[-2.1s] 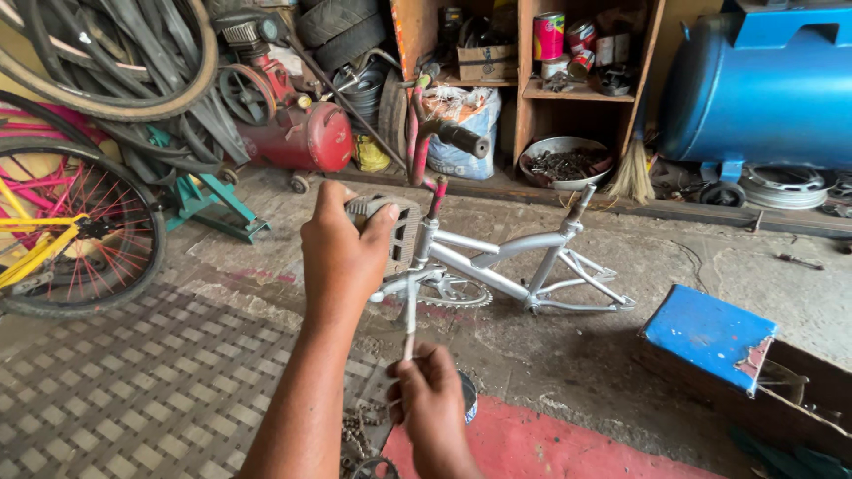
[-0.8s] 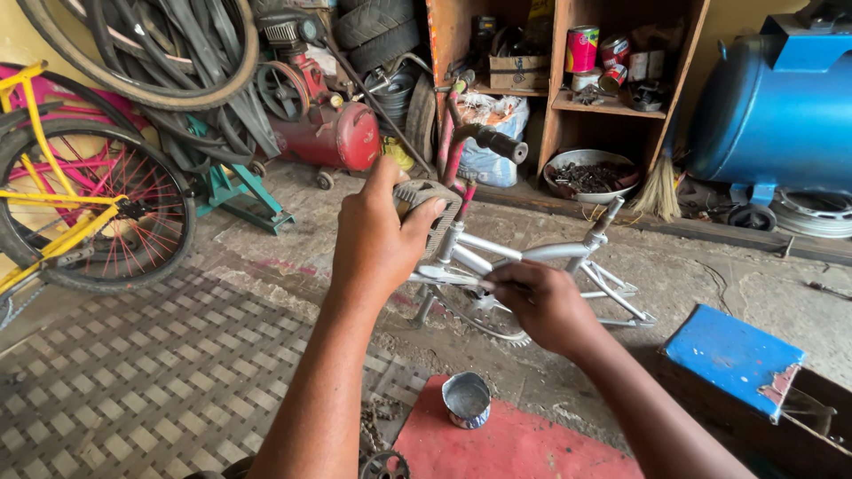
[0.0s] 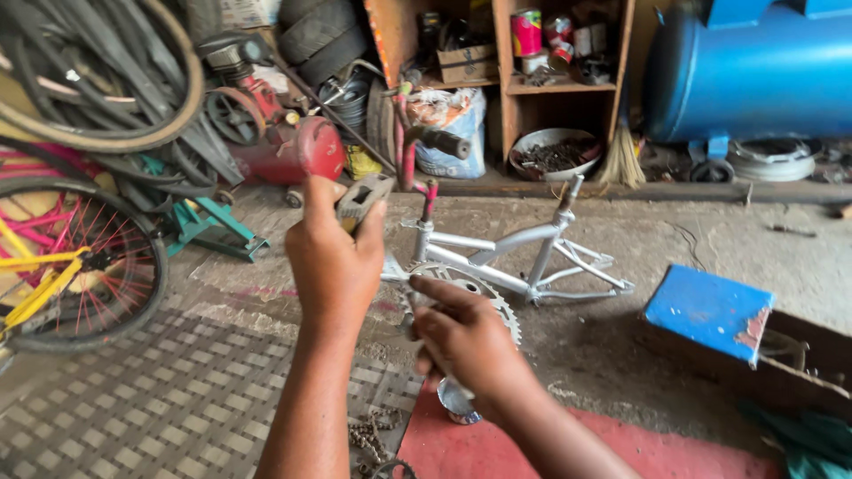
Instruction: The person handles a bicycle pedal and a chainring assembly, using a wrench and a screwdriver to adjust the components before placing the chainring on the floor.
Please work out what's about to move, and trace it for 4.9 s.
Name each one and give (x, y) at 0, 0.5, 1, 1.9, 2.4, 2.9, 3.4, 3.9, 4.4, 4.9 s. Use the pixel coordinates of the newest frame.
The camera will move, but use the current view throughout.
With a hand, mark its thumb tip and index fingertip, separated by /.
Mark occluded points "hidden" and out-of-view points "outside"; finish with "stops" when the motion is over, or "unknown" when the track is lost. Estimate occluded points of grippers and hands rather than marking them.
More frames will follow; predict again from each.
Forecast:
silver crank and chainring with grey pedal: (397, 270) (410, 275) (397, 280) (377, 274) (369, 290) (367, 290) (366, 295) (372, 291) (357, 288) (349, 297)
white toothbrush: (418, 313) (402, 284) (424, 288) (430, 278) (386, 257) (386, 266) (440, 292) (456, 310) (475, 308) (463, 311)
left hand: (381, 202)/(345, 194) (390, 213)/(355, 204) (385, 210)/(350, 201) (372, 201)/(334, 186) (376, 204)/(335, 186) (380, 208)/(337, 189) (380, 209)/(336, 192) (371, 203)/(329, 183) (357, 203)/(308, 180) (344, 203)/(297, 174)
right hand: (419, 312)/(412, 283) (406, 319)/(401, 282) (452, 330)/(441, 300) (460, 278)/(441, 268) (409, 263)/(388, 253) (426, 259)/(404, 248) (468, 275)/(446, 273) (492, 309)/(473, 299) (495, 300)/(482, 296) (484, 304)/(475, 296)

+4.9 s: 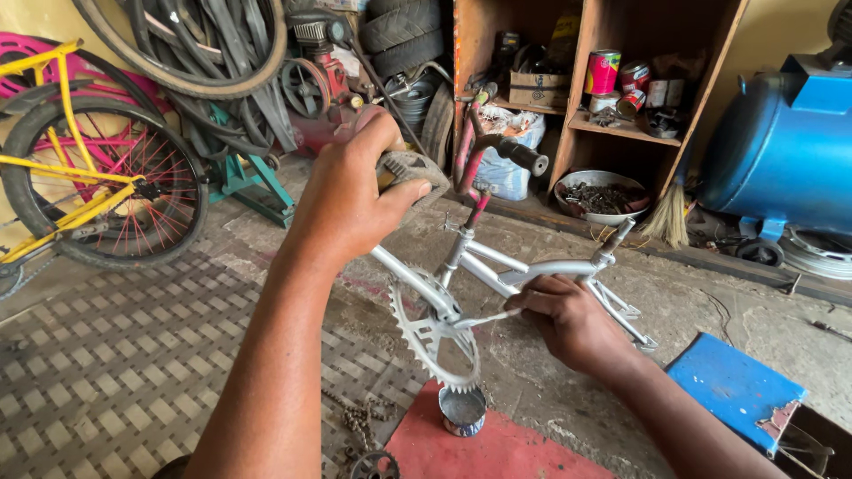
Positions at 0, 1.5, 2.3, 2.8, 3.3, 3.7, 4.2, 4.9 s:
silver crank and chainring with grey pedal: (410, 273) (459, 272) (378, 180) outside outside outside outside outside
white toothbrush: (498, 317) (525, 163) (555, 132) (499, 26) outside outside outside outside
left hand: (426, 184)/(394, 147) (448, 233)/(407, 151) (360, 72)/(322, 33) outside outside outside outside outside
right hand: (521, 315)/(513, 305) (476, 210)/(495, 199) (566, 178)/(554, 182) (559, 49)/(559, 5) outside outside outside outside

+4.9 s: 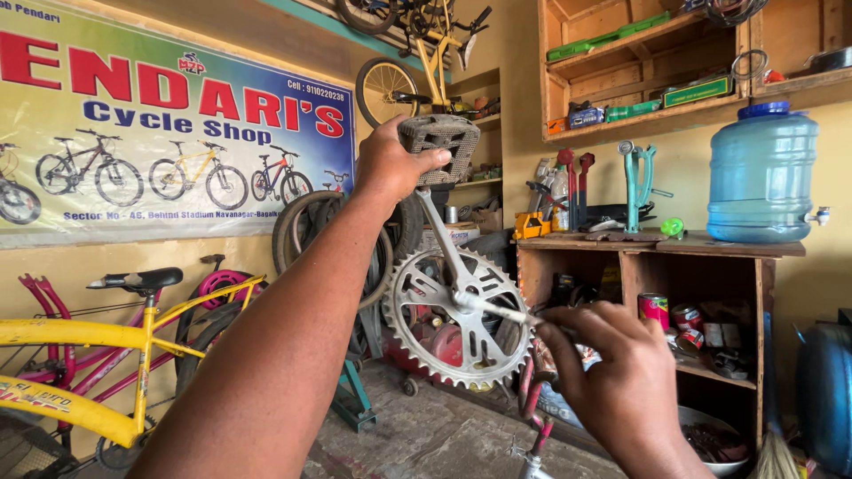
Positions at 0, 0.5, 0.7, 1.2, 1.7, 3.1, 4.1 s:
silver crank and chainring with grey pedal: (450, 253) (446, 259) (446, 264) (456, 277) (484, 278) (485, 294) (495, 314)
white toothbrush: (513, 314) (511, 320) (500, 325) (505, 318) (556, 312) (529, 381) (543, 335)
left hand: (447, 159)/(419, 127) (448, 160)/(432, 132) (453, 161)/(441, 136) (466, 167)/(453, 136) (478, 176)/(459, 143) (495, 198)/(479, 182) (509, 224)/(497, 202)
right hand: (546, 329)/(551, 321) (547, 333)/(548, 321) (535, 327)/(539, 317) (538, 306)/(536, 297) (594, 315)/(595, 302) (554, 440)/(552, 397) (580, 376)/(573, 347)

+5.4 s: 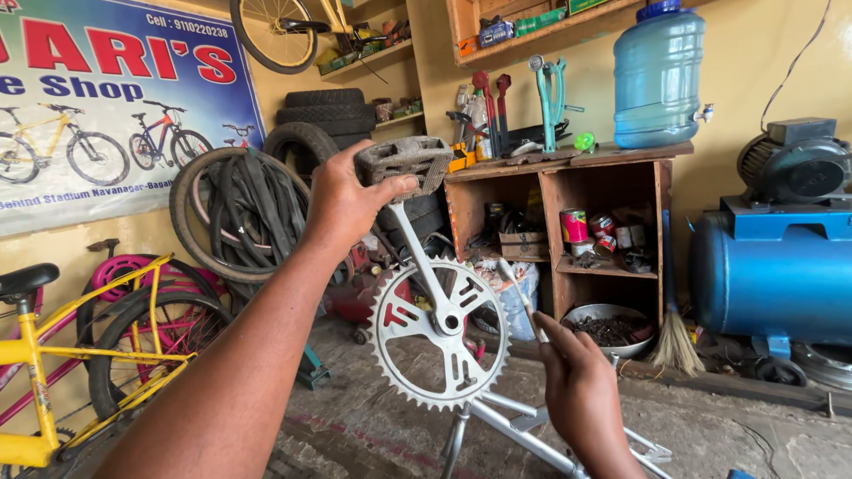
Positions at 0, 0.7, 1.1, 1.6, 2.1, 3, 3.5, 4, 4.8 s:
silver crank and chainring with grey pedal: (426, 273) (441, 279) (427, 290) (432, 286) (429, 295) (435, 327) (435, 353) (420, 389) (429, 419)
white toothbrush: (524, 301) (439, 373) (462, 395) (441, 383) (466, 392) (449, 330) (529, 329) (528, 368) (502, 424)
left hand: (413, 183)/(392, 157) (437, 202)/(416, 175) (432, 204)/(414, 173) (431, 204)/(413, 174) (430, 218)/(414, 189) (452, 276)/(431, 228) (437, 276)/(411, 272) (405, 354)/(403, 348) (383, 390)/(383, 378)
right hand: (541, 349)/(538, 318) (485, 391)/(452, 359) (474, 412)/(458, 389) (473, 438)/(444, 406) (502, 416)/(485, 384) (476, 364)/(463, 331) (554, 372)/(553, 356) (546, 406)/(548, 403) (510, 472)/(508, 468)

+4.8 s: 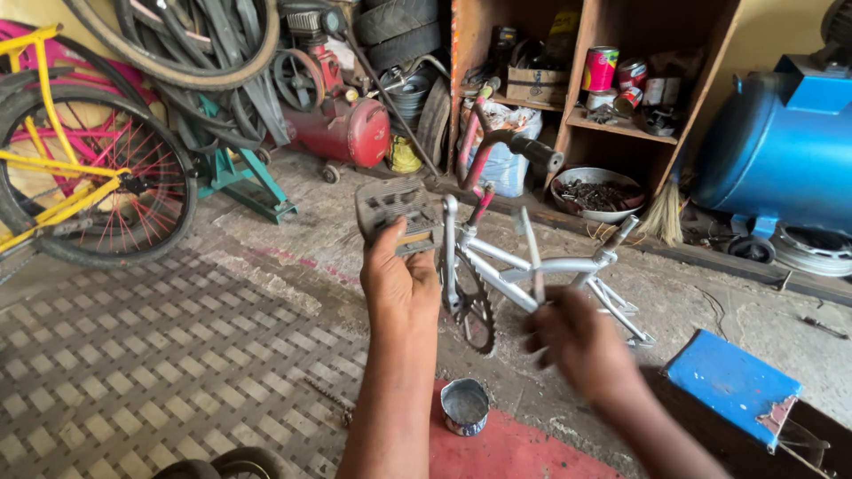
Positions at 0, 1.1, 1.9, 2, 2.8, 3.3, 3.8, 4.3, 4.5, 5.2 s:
silver crank and chainring with grey pedal: (447, 255) (427, 261) (469, 238) (470, 232) (473, 227) (463, 226) (441, 169) (415, 162) (382, 161) (465, 260)
white toothbrush: (535, 266) (475, 391) (513, 286) (481, 309) (457, 322) (463, 325) (470, 277) (474, 278) (477, 300) (446, 334)
left hand: (396, 218)/(393, 205) (416, 212)/(412, 207) (453, 191)/(425, 162) (448, 190)/(417, 167) (455, 188)/(423, 166) (450, 183)/(412, 160) (450, 175)/(411, 150) (432, 169)/(394, 152) (403, 167)/(356, 154) (512, 174)/(475, 159)
right hand: (540, 313)/(533, 309) (492, 396)/(484, 392) (512, 310)/(520, 266) (476, 329)/(495, 283) (450, 341)/(472, 294) (452, 352)/(475, 307) (470, 310)/(477, 272) (477, 317)/(482, 279) (485, 335)/(488, 306) (463, 248)/(459, 231)

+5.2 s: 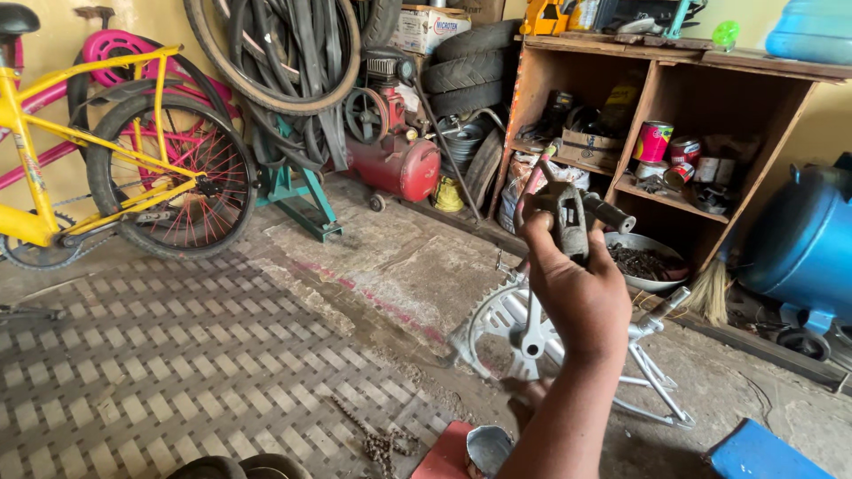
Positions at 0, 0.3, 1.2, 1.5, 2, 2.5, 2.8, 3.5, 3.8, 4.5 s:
silver crank and chainring with grey pedal: (535, 306) (512, 301) (485, 308) (496, 299) (463, 271) (507, 340) (518, 351) (561, 307) (535, 272) (492, 264)
white toothbrush: (490, 379) (489, 382) (559, 367) (585, 361) (579, 334) (570, 265) (556, 276) (657, 245) (673, 300) (547, 354)
left hand: (593, 231)/(559, 212) (583, 224)/(547, 205) (545, 208)/(505, 201) (493, 193)/(458, 177) (443, 189)/(421, 182) (510, 263)/(497, 257) (527, 266)/(497, 256) (559, 244)/(548, 248) (526, 212)/(523, 210) (465, 208)/(452, 200)
right hand: (518, 295)/(515, 278) (522, 295)/(519, 280) (520, 411)/(519, 398) (599, 373)/(596, 366) (597, 354)/(587, 334) (559, 311)/(549, 335) (549, 318)/(541, 339) (667, 296)/(638, 290) (673, 335)/(655, 331) (560, 385)/(556, 383)

